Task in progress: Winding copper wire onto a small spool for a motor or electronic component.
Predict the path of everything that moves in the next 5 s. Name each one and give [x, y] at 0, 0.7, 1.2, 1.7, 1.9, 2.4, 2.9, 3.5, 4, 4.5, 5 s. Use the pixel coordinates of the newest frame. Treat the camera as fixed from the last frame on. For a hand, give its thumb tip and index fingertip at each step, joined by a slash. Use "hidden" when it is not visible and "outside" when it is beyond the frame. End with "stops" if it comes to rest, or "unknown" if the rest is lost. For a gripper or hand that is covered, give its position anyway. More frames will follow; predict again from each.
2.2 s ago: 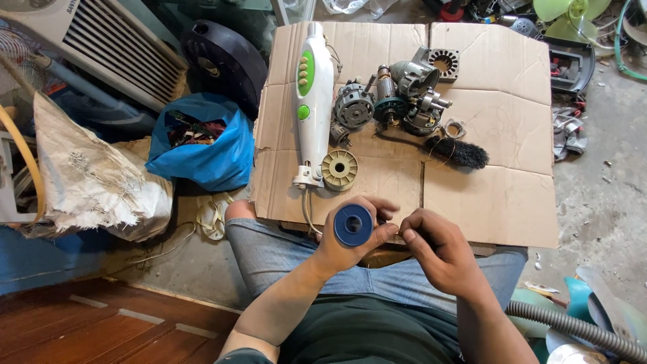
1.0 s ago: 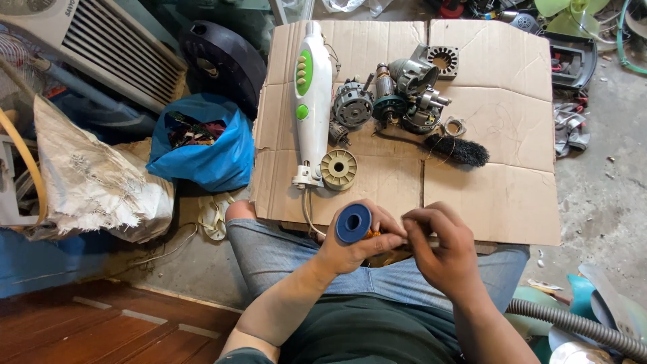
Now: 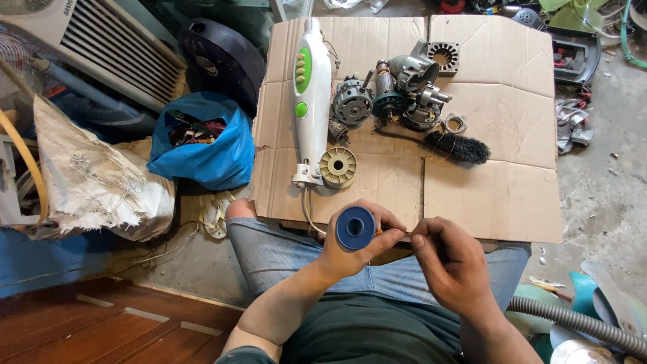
blue spool of copper wire: [356, 229] [356, 225] [360, 225] [363, 226] [359, 225] [363, 222] [362, 224] [329, 198] [342, 216] [357, 225] [353, 234]
left hand: [398, 238]/[383, 228] [395, 239]/[380, 234] [399, 237]/[394, 230] [395, 244]/[379, 234] [391, 235]/[377, 231] [397, 234]/[385, 229] [410, 245]/[384, 231] [355, 203]/[341, 197] [369, 230]/[355, 220] [388, 228]/[371, 222] [394, 238]/[375, 235]
right hand: [417, 241]/[415, 239] [423, 234]/[423, 229] [415, 238]/[418, 230] [413, 239]/[412, 234] [416, 238]/[414, 233] [416, 236]/[412, 232] [412, 223]/[411, 220] [438, 262]/[447, 263] [522, 169]/[514, 171] [396, 241]/[405, 220] [421, 248]/[414, 249]

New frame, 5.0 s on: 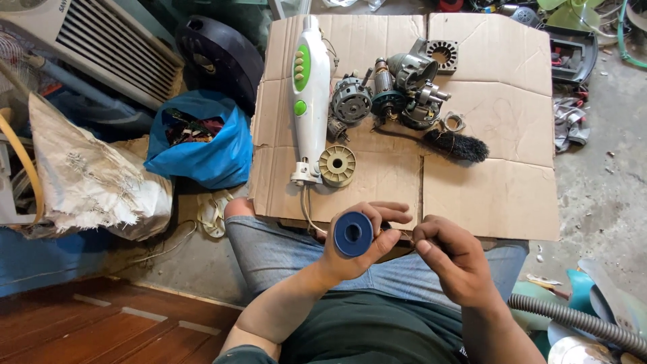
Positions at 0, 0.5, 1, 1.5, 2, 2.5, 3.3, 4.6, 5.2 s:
blue spool of copper wire: [354, 234] [355, 228] [354, 231] [356, 230] [361, 227] [357, 219] [353, 212] [354, 218] [357, 221]
left hand: [395, 238]/[376, 234] [397, 241]/[376, 233] [397, 236]/[377, 229] [396, 234]/[386, 227] [402, 238]/[394, 229] [393, 217]/[378, 214] [383, 224]/[364, 209] [392, 230]/[375, 218] [393, 230]/[388, 217]
right hand: [422, 248]/[415, 248] [423, 243]/[419, 245] [415, 251]/[412, 251] [417, 240]/[417, 235] [415, 232]/[412, 216] [409, 241]/[403, 232] [428, 238]/[421, 227] [410, 238]/[415, 227] [408, 241]/[405, 239]

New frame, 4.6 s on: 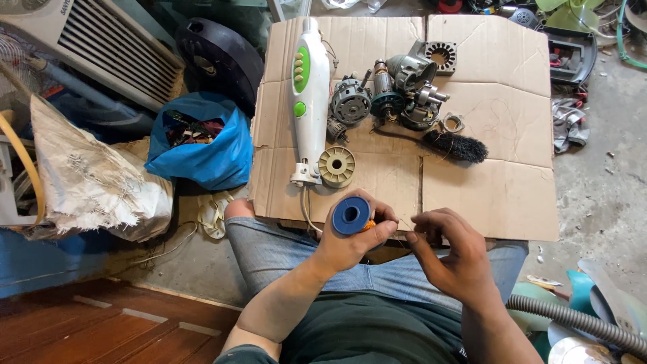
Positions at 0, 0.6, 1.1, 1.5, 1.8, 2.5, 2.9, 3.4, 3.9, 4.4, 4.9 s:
left hand: [391, 230]/[375, 218] [393, 229]/[387, 217] [398, 222]/[381, 219] [397, 223]/[373, 217] [401, 229]/[375, 217] [392, 221]/[386, 214] [377, 222]/[371, 214] [376, 217]/[371, 210] [396, 224]/[385, 213] [383, 209]/[369, 209] [391, 227]/[372, 221]
right hand: [410, 238]/[415, 227] [408, 241]/[405, 239] [414, 227]/[409, 231] [415, 223]/[400, 224] [399, 223]/[395, 225] [418, 213]/[416, 210] [446, 209]/[451, 203] [468, 194]/[478, 180] [399, 223]/[398, 215] [411, 222]/[407, 225] [418, 219]/[412, 227]

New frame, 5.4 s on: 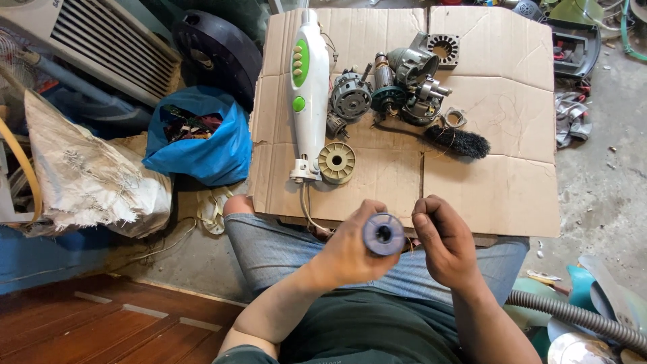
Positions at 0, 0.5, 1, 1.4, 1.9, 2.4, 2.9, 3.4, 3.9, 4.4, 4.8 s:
blue spool of copper wire: [383, 236] [394, 215] [408, 212] [399, 224] [379, 181] [373, 182] [368, 175] [367, 187] stops
left hand: [406, 250]/[390, 218] [387, 235]/[389, 195] [392, 243]/[396, 200] [393, 236]/[407, 185] [374, 189]/[363, 163] [370, 179]/[359, 166] [359, 172]/[354, 166] [354, 179]/[354, 176] [347, 177]/[348, 178] [348, 173]/[350, 174] [355, 181]/[356, 174]
right hand: [419, 215]/[411, 226] [402, 227]/[400, 229] [410, 219]/[405, 224] [409, 234]/[402, 242] [405, 231]/[404, 228] [404, 219]/[407, 222] [412, 213]/[415, 221] [414, 202]/[420, 213] [420, 204]/[419, 210] [401, 223]/[403, 204] [405, 224]/[410, 198]

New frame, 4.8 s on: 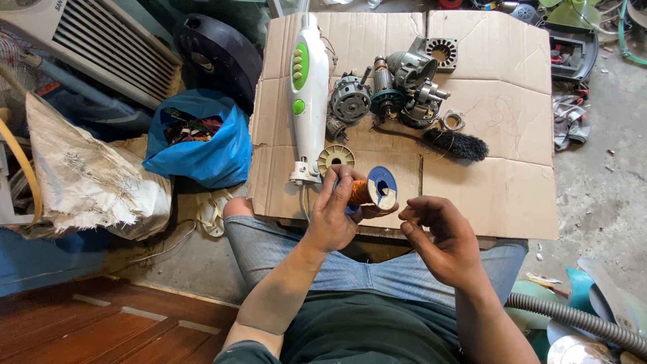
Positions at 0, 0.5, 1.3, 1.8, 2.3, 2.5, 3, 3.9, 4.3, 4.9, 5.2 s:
blue spool of copper wire: [365, 191] [373, 209] [383, 197] [395, 207] [399, 216] [404, 219] [415, 213] [415, 206] [424, 207] [402, 215] [409, 212]
left hand: [355, 184]/[356, 177] [357, 199]/[354, 197] [376, 197]/[373, 190] [386, 204]/[381, 200] [404, 208]/[402, 204] [388, 189]/[387, 192] [378, 184]/[380, 188] [392, 201]/[384, 171] [394, 205]/[395, 185] [393, 193]/[381, 174] [405, 203]/[391, 172]
right hand: [404, 227]/[409, 202] [419, 212]/[416, 206] [400, 219]/[399, 212] [403, 218]/[412, 183] [394, 222]/[403, 204] [399, 225]/[413, 209] [410, 214]/[426, 203] [409, 210]/[426, 197] [426, 199]/[439, 178] [391, 221]/[413, 194] [393, 216]/[417, 197]

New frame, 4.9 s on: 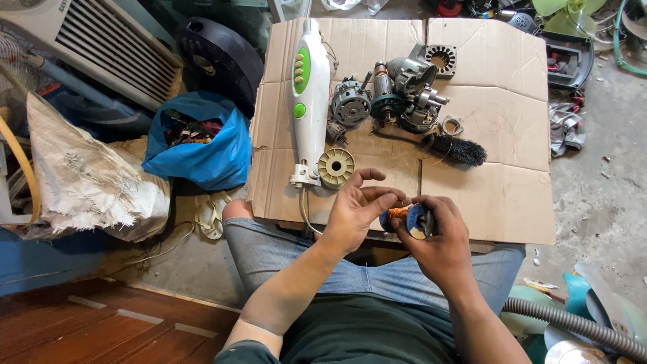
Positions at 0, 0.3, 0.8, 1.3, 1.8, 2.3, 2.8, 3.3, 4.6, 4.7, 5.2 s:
blue spool of copper wire: [402, 217] [409, 215] [402, 219] [389, 227] [378, 203] [380, 198] [389, 211] [406, 198] [422, 197] [414, 208] [406, 227]
left hand: [394, 195]/[382, 177] [406, 206]/[392, 175] [403, 223]/[405, 203] [395, 219]/[388, 214] [385, 193]/[374, 195] [380, 188]/[376, 193] [393, 211]/[401, 189] [378, 189]/[386, 192] [407, 211]/[369, 188] [405, 211]/[370, 188] [386, 201]/[367, 185]
right hand: [392, 223]/[414, 197] [393, 218]/[418, 200] [395, 222]/[416, 207] [411, 214]/[411, 215] [403, 221]/[400, 222] [400, 225]/[404, 224] [397, 226]/[403, 197] [409, 215]/[420, 193] [430, 213]/[436, 190] [423, 223]/[429, 196] [414, 247]/[412, 217]

